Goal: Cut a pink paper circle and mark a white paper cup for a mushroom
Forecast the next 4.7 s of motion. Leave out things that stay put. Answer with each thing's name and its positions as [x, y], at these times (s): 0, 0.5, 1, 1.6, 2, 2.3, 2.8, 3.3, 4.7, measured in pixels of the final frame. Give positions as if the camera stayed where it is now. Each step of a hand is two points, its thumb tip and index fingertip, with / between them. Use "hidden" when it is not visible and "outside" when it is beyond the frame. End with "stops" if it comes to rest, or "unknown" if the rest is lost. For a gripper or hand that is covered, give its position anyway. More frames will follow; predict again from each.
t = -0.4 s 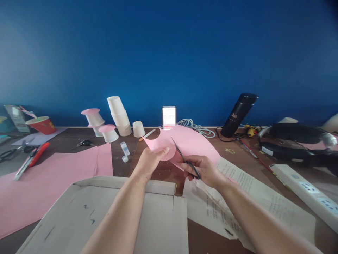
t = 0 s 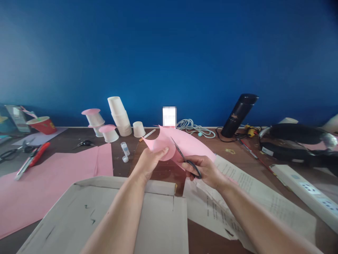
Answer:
pink paper sheet with curved cutouts: [184, 145] [186, 145] [184, 147] [185, 146] [182, 146] [182, 146] [182, 146] [180, 147] [178, 149]
right hand: [182, 164]/[179, 165] [182, 164]/[178, 165] [182, 163]/[181, 168] [181, 164]/[178, 164] [181, 163]/[183, 170] [181, 163]/[183, 170] [180, 163]/[183, 171] [180, 164]/[180, 169] [180, 165]/[177, 165]

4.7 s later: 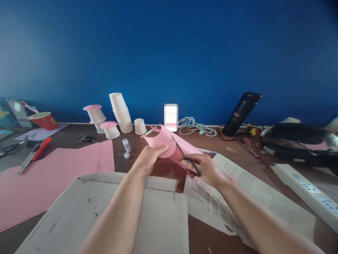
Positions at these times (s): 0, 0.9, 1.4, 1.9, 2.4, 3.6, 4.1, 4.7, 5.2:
right hand: [181, 162]/[178, 162] [178, 165]/[174, 162] [180, 163]/[178, 165] [181, 167]/[180, 171] [184, 163]/[184, 164] [185, 161]/[183, 161] stops

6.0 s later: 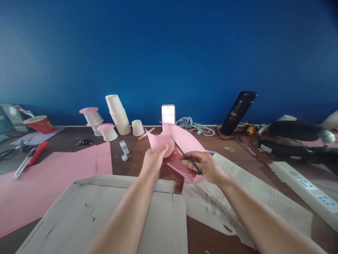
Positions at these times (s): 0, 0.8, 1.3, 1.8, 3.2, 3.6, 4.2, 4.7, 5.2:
pink paper sheet with curved cutouts: [182, 145] [183, 145] [183, 145] [183, 145] [182, 145] [181, 142] [179, 134] [187, 136] [187, 137]
left hand: [170, 144]/[170, 145] [169, 143]/[169, 145] [169, 143]/[169, 145] [169, 143]/[169, 144] [167, 141]/[165, 142] [166, 140]/[164, 140] [164, 145]/[160, 139] [171, 142]/[171, 148] [174, 144]/[174, 151]
right hand: [182, 163]/[180, 161] [182, 162]/[179, 159] [182, 162]/[180, 159] [182, 162]/[180, 159] [183, 167]/[180, 163] [181, 165]/[178, 160] [185, 173]/[177, 160] [185, 164]/[177, 154] [185, 162]/[177, 153]

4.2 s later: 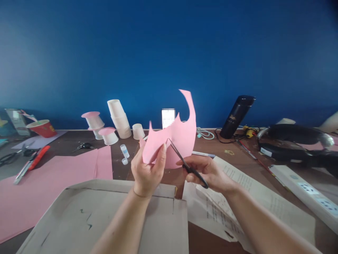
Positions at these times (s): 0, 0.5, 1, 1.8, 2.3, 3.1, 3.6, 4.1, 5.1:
black-handled scissors: [187, 167] [188, 162] [188, 161] stops
pink paper sheet with curved cutouts: [178, 138] [187, 140] [187, 141] stops
left hand: [164, 149]/[160, 144] [171, 146]/[172, 152] [174, 148]/[174, 155] [175, 148]/[176, 155] [175, 148]/[176, 154] [174, 148]/[176, 153] [173, 147]/[175, 151] [172, 147]/[173, 151] [171, 149]/[173, 150]
right hand: [185, 177]/[177, 164] [185, 168]/[177, 158] [185, 166]/[178, 156] [185, 166]/[177, 157] [184, 165]/[178, 158] [184, 165]/[178, 159] [185, 163]/[177, 159] [184, 163]/[177, 159] [184, 162]/[180, 163]

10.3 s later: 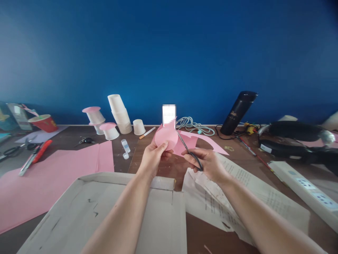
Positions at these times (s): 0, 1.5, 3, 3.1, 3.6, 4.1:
black-handled scissors: [189, 152] [203, 142] [179, 156] stops
pink paper sheet with curved cutouts: [189, 141] [185, 132] [180, 135] stops
pink paper circle: [166, 138] [180, 151] [165, 149] stops
left hand: [169, 141]/[169, 144] [178, 148]/[177, 147] [165, 146]/[165, 145] stops
right hand: [185, 155]/[183, 156] [194, 145]/[196, 143] [176, 159]/[173, 160] stops

